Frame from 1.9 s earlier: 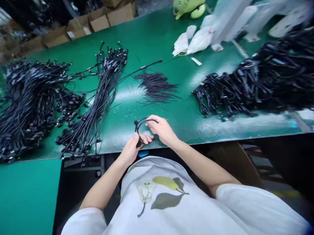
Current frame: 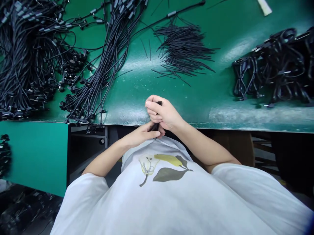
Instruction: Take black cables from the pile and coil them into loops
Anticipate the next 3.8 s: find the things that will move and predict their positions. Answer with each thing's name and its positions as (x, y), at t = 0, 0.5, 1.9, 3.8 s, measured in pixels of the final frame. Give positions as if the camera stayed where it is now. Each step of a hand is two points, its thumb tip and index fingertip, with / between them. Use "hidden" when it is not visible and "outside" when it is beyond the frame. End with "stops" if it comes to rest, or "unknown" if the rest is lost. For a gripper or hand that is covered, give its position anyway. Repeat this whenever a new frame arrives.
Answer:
black cable: (156, 123) (160, 128) (156, 126) (162, 100)
left hand: (163, 133)/(163, 130) (163, 137)/(165, 137) (156, 127)/(156, 132) (185, 100)/(183, 99)
right hand: (145, 102)/(148, 105) (145, 107)/(147, 111) (157, 128)/(164, 127) (166, 114)/(163, 113)

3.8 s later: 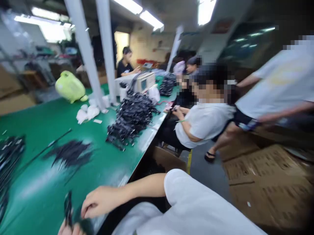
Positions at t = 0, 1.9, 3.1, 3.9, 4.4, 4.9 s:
black cable: (68, 210) (55, 234) (69, 211) (76, 217) (76, 212) (77, 212)
left hand: (86, 190)/(91, 186) outside/(66, 204) (74, 218)/(78, 211) (80, 229)/(85, 217) (76, 222)/(84, 213) (82, 219)/(83, 225)
right hand: (87, 212)/(85, 213) outside (58, 222)/(55, 212) (54, 200)/(69, 191) (57, 196)/(69, 188) (58, 197)/(67, 187)

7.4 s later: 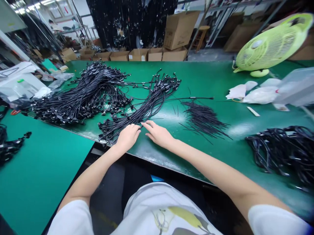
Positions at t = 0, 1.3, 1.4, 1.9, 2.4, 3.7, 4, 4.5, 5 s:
black cable: hidden (155, 151) (167, 150) (156, 145) (194, 193) (204, 208) (198, 200) (199, 198) (171, 160)
left hand: (140, 132)/(141, 130) (148, 144)/(152, 142) (163, 159)/(168, 159) (115, 151)/(121, 144) (189, 199)/(186, 195) (206, 208)/(206, 217) (207, 213)/(200, 210) (199, 196)/(201, 207) (167, 160)/(176, 164)
right hand: (147, 133)/(143, 124) (168, 159)/(171, 159) (170, 154)/(173, 153) (205, 172)/(197, 161) (195, 205)/(188, 184) (209, 173)/(193, 180) (195, 169)/(190, 174) (198, 161)/(191, 170) (176, 182)/(175, 169)

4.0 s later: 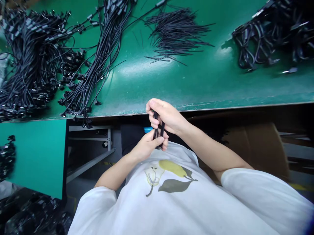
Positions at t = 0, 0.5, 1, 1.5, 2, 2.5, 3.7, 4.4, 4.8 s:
black cable: (158, 129) (158, 128) (132, 105) (152, 109) (145, 104) (139, 99) hidden (132, 105) (136, 118)
left hand: (167, 137)/(166, 137) (161, 126)/(163, 134) (132, 107)/(139, 107) (147, 117)/(150, 126) (151, 134)/(151, 137) (136, 103)/(139, 111) (142, 104)/(147, 98) (124, 100)/(139, 96) (118, 102)/(142, 108)
right hand: (147, 101)/(149, 110) (149, 91)/(149, 105) (140, 124)/(134, 111) (149, 123)/(144, 120) (156, 136)/(162, 138) (176, 69)/(177, 69) (148, 109)/(140, 110) unknown

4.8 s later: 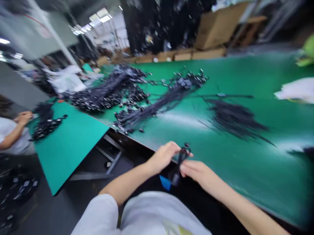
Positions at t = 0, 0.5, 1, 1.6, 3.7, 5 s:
black cable: (180, 163) (191, 152) (200, 153) (202, 151) hidden hidden
left hand: (175, 142)/(188, 158) (189, 159)/(193, 153) (194, 156)/(195, 159) (198, 157)/(198, 160) (157, 124)/(156, 125) (167, 155)/(173, 152)
right hand: (179, 162)/(186, 175) (190, 157)/(192, 169) (201, 152)/(207, 150) (204, 150)/(208, 150) unknown

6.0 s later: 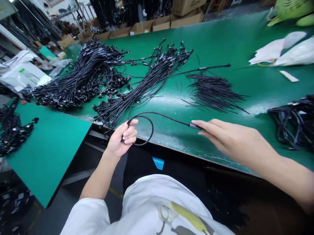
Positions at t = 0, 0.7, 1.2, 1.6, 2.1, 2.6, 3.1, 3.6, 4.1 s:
black cable: (150, 117) (168, 137) (170, 140) (180, 149) (179, 145) (176, 146) (178, 149) (171, 137) (168, 138)
left hand: (126, 123)/(130, 120) (161, 137)/(165, 145) (163, 139)/(167, 149) (172, 151)/(172, 163) (180, 150)/(180, 155) (178, 146)/(177, 154) (179, 149)/(178, 156) (168, 137)/(168, 144) (168, 138)/(169, 145)
right hand: (205, 131)/(197, 122) (173, 130)/(171, 131) (181, 125)/(175, 135) (190, 122)/(179, 131) (189, 118)/(177, 129) (181, 135)/(173, 132) (183, 151)/(182, 153) (232, 106)/(229, 107) (245, 106)/(242, 106)

